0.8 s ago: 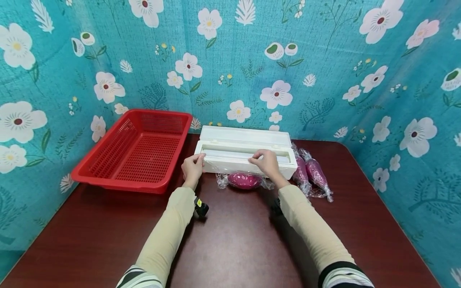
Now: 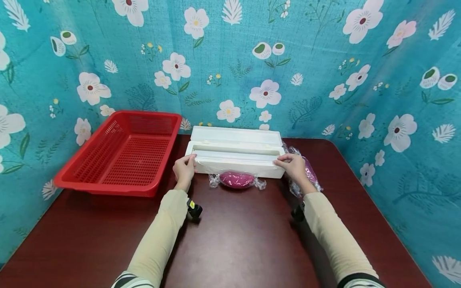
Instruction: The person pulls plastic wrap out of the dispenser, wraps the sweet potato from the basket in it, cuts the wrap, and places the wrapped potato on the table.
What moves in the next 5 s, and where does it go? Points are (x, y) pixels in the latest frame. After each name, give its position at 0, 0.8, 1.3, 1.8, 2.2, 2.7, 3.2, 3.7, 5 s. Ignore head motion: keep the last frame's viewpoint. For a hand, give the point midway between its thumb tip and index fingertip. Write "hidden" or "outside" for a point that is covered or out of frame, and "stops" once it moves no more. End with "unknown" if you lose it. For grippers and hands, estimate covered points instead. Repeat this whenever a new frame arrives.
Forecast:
left hand: (200, 155) (199, 155) (204, 157) (206, 158) (206, 158) (208, 160) (206, 160) (209, 163) (226, 185)
right hand: (281, 161) (285, 161) (282, 160) (286, 168) (283, 167) (279, 165) (281, 162) (277, 166) (272, 179)

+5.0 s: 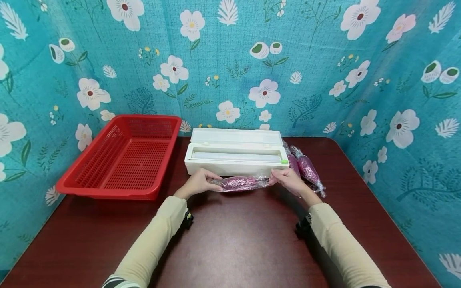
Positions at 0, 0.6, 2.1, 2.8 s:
purple sweet potato in plastic wrap: (240, 183) (239, 182) (240, 187) (268, 190)
left hand: (227, 186) (227, 184) (228, 185) (224, 176)
right hand: (273, 179) (261, 181) (256, 186) (283, 198)

